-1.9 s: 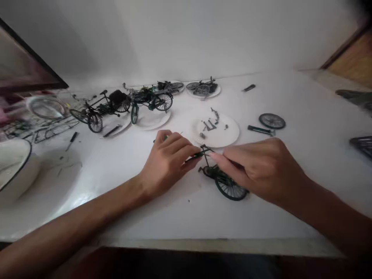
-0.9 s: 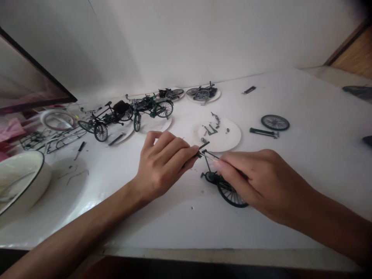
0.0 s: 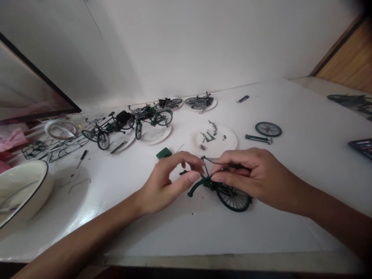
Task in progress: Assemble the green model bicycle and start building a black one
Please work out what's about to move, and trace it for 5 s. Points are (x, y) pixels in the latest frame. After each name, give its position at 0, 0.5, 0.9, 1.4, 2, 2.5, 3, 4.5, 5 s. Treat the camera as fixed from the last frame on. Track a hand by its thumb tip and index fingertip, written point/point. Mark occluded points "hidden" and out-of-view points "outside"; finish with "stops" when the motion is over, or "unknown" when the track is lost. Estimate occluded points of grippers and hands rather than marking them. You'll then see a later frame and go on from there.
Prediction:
green front fork with mudguard: (198, 183) (194, 157) (201, 162) (198, 169) (194, 159) (195, 161) (194, 163) (197, 158) (198, 161)
small black-handled screwdriver: (227, 164) (210, 160) (209, 162) (218, 164) (208, 162) (208, 163) (208, 166) (209, 161) (207, 163)
left hand: (200, 175)/(205, 168) (195, 164)/(195, 149) (200, 169)/(198, 157) (204, 177)/(205, 163) (195, 166)/(199, 157) (197, 169)/(197, 160) (197, 170)/(198, 160) (200, 163)/(202, 155) (201, 166)/(207, 158)
right hand: (213, 179)/(213, 179) (219, 165)/(215, 166) (216, 167)/(213, 169) (214, 167)/(213, 173) (218, 169)/(206, 166) (217, 171)/(204, 165) (214, 171)/(205, 170) (212, 165)/(217, 172) (207, 157)/(219, 179)

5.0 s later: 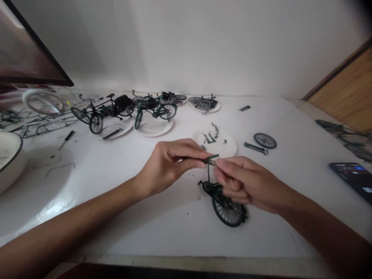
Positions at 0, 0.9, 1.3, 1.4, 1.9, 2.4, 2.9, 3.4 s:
green front fork with mudguard: (207, 160) (202, 157) (202, 157) (202, 158) (204, 159) (211, 163) (209, 161) (213, 167)
small black-handled screwdriver: (214, 164) (223, 162) (221, 163) (221, 163) (211, 164) (220, 166) (214, 165) (220, 171)
left hand: (209, 166)/(219, 158) (205, 162)/(203, 154) (204, 164)/(203, 156) (203, 164)/(204, 155) (206, 166)/(207, 158) (210, 171)/(218, 162) (211, 167)/(213, 159) (209, 174)/(220, 166)
right hand: (215, 158)/(223, 182) (219, 164)/(217, 166) (219, 165)/(216, 166) (218, 166)/(216, 166) (218, 166)/(214, 172) (221, 159)/(221, 181) (221, 171)/(219, 176) (223, 167)/(223, 190)

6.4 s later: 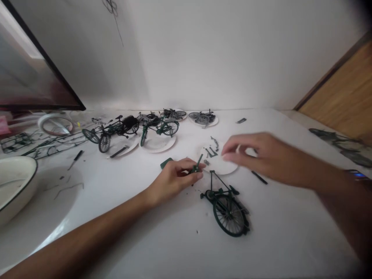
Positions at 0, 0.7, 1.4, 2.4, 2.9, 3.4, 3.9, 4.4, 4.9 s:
green model bicycle frame with rear wheel: (221, 201) (221, 201) (223, 202) (221, 198) (220, 201) (205, 218) (210, 225) (210, 224) (210, 217)
green front fork with mudguard: (196, 167) (196, 167) (193, 165) (192, 166) (191, 167) (197, 178) (197, 187) (199, 187) (195, 183)
tiny silver headlamp part: (206, 162) (206, 162) (206, 162) (206, 162) (206, 162) (206, 162) (206, 162) (210, 161) (215, 165)
left hand: (204, 174)/(208, 171) (198, 169)/(200, 163) (195, 169)/(193, 162) (194, 168)/(194, 161) (193, 169)/(194, 162) (201, 184)/(204, 167) (177, 157)/(177, 157) (195, 186)/(187, 182) (194, 186)/(188, 184)
right hand: (222, 159)/(224, 161) (216, 178)/(207, 174) (215, 171)/(215, 168) (212, 165)/(210, 168) (211, 167)/(207, 169) (205, 181)/(200, 172) (211, 178)/(212, 184) (212, 164)/(209, 165) (220, 170)/(213, 167)

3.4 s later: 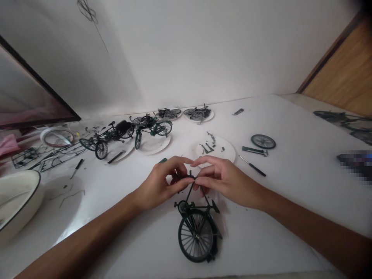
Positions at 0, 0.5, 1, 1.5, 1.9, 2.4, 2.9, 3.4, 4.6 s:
green model bicycle frame with rear wheel: (196, 216) (203, 222) (203, 221) (203, 214) (200, 207) (199, 205) stops
green front fork with mudguard: (187, 177) (190, 185) (191, 186) (188, 182) (186, 177) (186, 174) (187, 170) stops
tiny silver headlamp part: (201, 159) (201, 159) (203, 158) (207, 161) (206, 172) (206, 161) stops
left hand: (192, 182)/(194, 165) (169, 157)/(170, 157) (187, 185)/(180, 181) (187, 184)/(182, 183) (184, 179)/(181, 179) (182, 175)/(181, 175) (180, 171)/(181, 171) (181, 170)/(180, 171) (181, 173)/(182, 173)
right hand: (195, 179)/(191, 170) (202, 176)/(205, 181) (206, 160)/(204, 161) (212, 166)/(206, 163) (210, 175)/(208, 179) (206, 164)/(204, 164) (203, 161)/(202, 160) (202, 163)/(201, 163) (201, 168)/(202, 164)

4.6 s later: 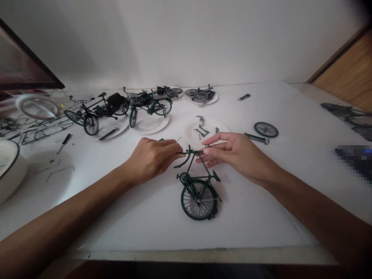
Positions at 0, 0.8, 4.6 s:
green model bicycle frame with rear wheel: (196, 184) (202, 181) (205, 196)
green front fork with mudguard: (187, 153) (187, 152) (187, 166)
tiny silver headlamp part: (206, 146) (202, 144) (199, 160)
right hand: (203, 151)/(203, 147) (201, 147)/(200, 157) unknown

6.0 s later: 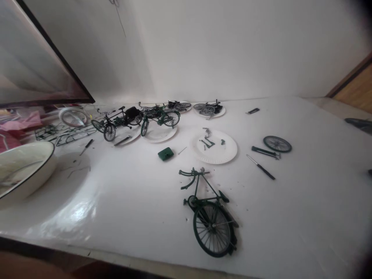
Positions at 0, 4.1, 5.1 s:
green spoked model wheel: (277, 144) (201, 143) (187, 164)

